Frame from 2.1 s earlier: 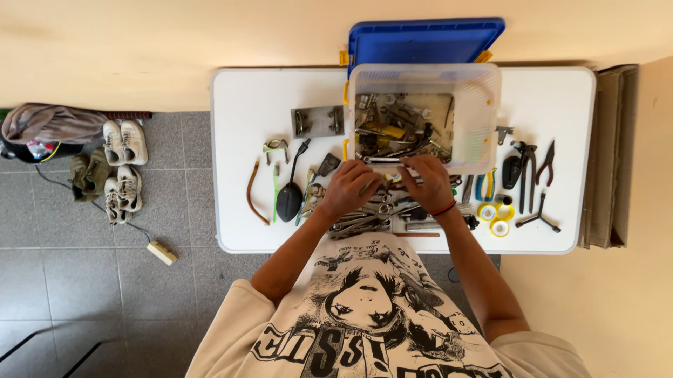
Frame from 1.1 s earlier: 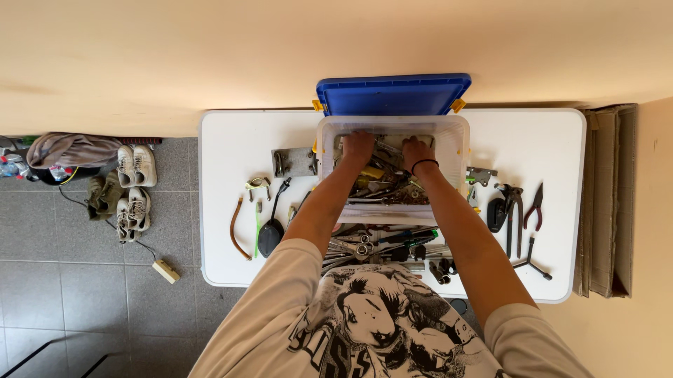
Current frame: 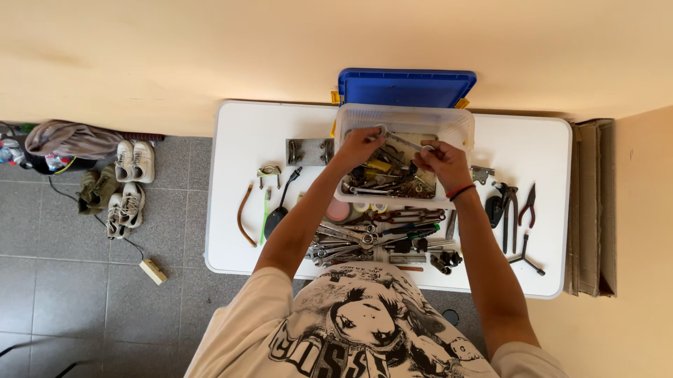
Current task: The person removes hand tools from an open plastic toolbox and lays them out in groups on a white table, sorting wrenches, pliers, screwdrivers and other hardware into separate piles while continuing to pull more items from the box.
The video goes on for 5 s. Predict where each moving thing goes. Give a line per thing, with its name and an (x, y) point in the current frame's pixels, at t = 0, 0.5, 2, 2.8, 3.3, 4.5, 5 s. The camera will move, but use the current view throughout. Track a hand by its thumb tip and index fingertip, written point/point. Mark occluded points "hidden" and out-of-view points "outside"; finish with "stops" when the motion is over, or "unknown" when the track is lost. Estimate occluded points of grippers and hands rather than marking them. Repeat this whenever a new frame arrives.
silver combination wrench: (403, 142) (339, 218) (324, 230) hidden hidden hidden hidden
dark steel wrench: hidden hidden hidden hidden (391, 150) (388, 153) (331, 212)
left hand: (382, 139)/(380, 132) (316, 222)/(318, 215) (317, 235)/(311, 226) (376, 152)/(383, 141) (378, 145)/(383, 136) (370, 147)/(372, 138) (313, 219)/(315, 202)
right hand: (423, 152)/(421, 142) (356, 232)/(361, 214) (333, 237)/(335, 222) (404, 154)/(404, 144) (400, 152)/(398, 148) (400, 160)/(398, 153) (353, 219)/(350, 205)

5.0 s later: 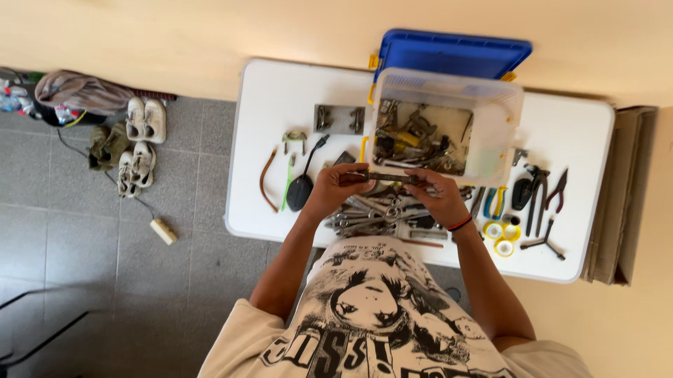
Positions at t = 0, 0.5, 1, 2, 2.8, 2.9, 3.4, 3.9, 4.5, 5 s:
dark steel wrench: (387, 177) (351, 205) (350, 205) hidden hidden hidden hidden hidden hidden hidden
grey metal pipe clamp with two bolts: (419, 126) (419, 126) (419, 126) (419, 126) (429, 112) (429, 106) (454, 117) (468, 224) (559, 221) (572, 138)
left hand: (368, 184)/(369, 166) (336, 212)/(336, 200) (336, 213)/(336, 197) (427, 139)/(435, 121) (429, 108)/(434, 92) (430, 105)/(431, 91) (448, 122)/(448, 104) (456, 236)/(458, 214) (546, 236)/(548, 210) (563, 144)/(561, 126)
right hand: (409, 186)/(407, 171) (370, 214)/(370, 206) (368, 215)/(369, 201) (450, 136)/(454, 133) (440, 117)/(442, 114) (444, 114)/(444, 111) (474, 127)/(483, 120) (492, 243)/(496, 233) (571, 234)/(579, 225) (585, 146)/(588, 140)

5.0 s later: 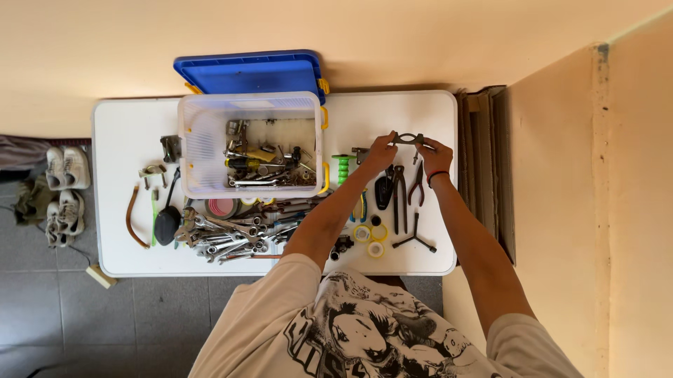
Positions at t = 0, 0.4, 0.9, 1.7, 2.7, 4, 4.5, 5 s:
yellow utility knife: (258, 155) (258, 155) (258, 155) (258, 155) (265, 149) (184, 235) (129, 219) (118, 219)
left hand: (398, 146)/(397, 129) (398, 159)/(390, 139) (348, 215)/(350, 192) (245, 169)/(246, 163) (254, 155)/(261, 143) (178, 263)/(184, 249) (129, 236)/(132, 228) (120, 227)/(122, 222)
right hand: (417, 145)/(421, 139) (410, 144)/(415, 135) (374, 164)/(379, 152) (273, 164)/(276, 161) (274, 159)/(279, 150) (189, 246)/(188, 237) (119, 248)/(123, 231) (98, 240)/(106, 228)

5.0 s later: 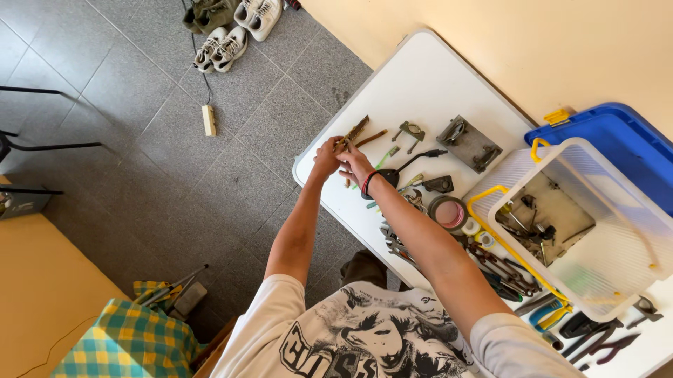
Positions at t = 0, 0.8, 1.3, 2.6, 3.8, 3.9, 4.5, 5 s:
yellow and black screwdriver: hidden hidden (530, 205) (570, 236) outside outside outside (608, 366)
left hand: (343, 145)/(341, 138) (534, 210)/(542, 200) (534, 203)/(533, 199) (576, 252)/(597, 242) outside outside outside outside
right hand: (338, 154)/(339, 141) (568, 230)/(574, 216) (550, 233)/(535, 211) (613, 284)/(610, 274) outside outside outside outside

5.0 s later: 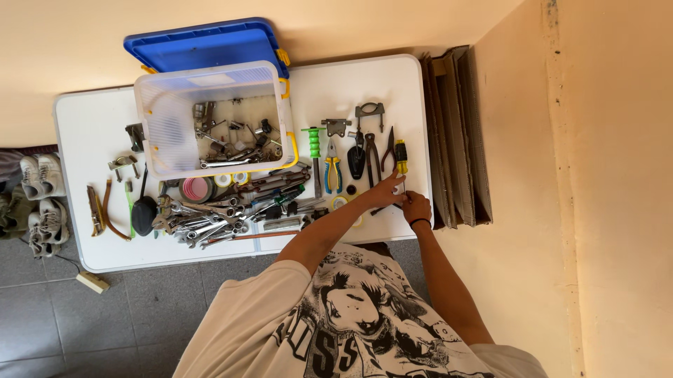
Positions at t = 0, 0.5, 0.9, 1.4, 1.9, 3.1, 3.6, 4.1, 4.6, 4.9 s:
metal ring U-bolt clamp: (234, 129) (234, 129) (234, 129) (234, 129) (224, 116) (224, 106) (230, 163) (218, 203) (143, 183) (126, 160)
left hand: (407, 199)/(407, 173) (396, 205)/(397, 181) (333, 207)/(332, 192) (220, 165)/(212, 151) (215, 133)/(218, 128) (198, 133)/(191, 120) (190, 187)/(184, 164) (174, 225)/(172, 212) (88, 199)/(85, 190) (75, 172)/(75, 165)
right hand: (404, 197)/(404, 194) (401, 188)/(411, 181) (370, 174)/(375, 161) (250, 153)/(248, 141) (208, 110)/(207, 105) (214, 110)/(218, 109) (212, 173)/(214, 162) (199, 218)/(201, 202) (111, 204)/(119, 183) (84, 177)/(97, 159)

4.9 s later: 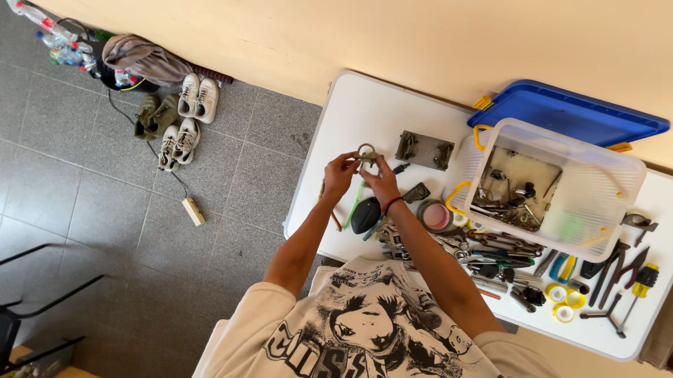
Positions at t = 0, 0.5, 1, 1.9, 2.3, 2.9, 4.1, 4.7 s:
metal ring U-bolt clamp: (366, 155) (373, 142) (377, 134) stops
small steel wrench: hidden hidden hidden hidden hidden (527, 175) (437, 259) (438, 252)
left hand: (358, 162)/(356, 153) (365, 145)/(364, 137) (371, 157)/(365, 135) (519, 192)/(513, 175) (499, 173)/(496, 165) (516, 175)/(519, 175) (425, 263)/(427, 256) (421, 252)/(425, 249)
right hand: (362, 170)/(372, 154) (363, 156)/(385, 141) (383, 175)/(387, 158) (519, 195)/(509, 188) (521, 199)/(508, 190) (533, 183)/(528, 175) (448, 267)/(451, 262) (451, 261)/(456, 254)

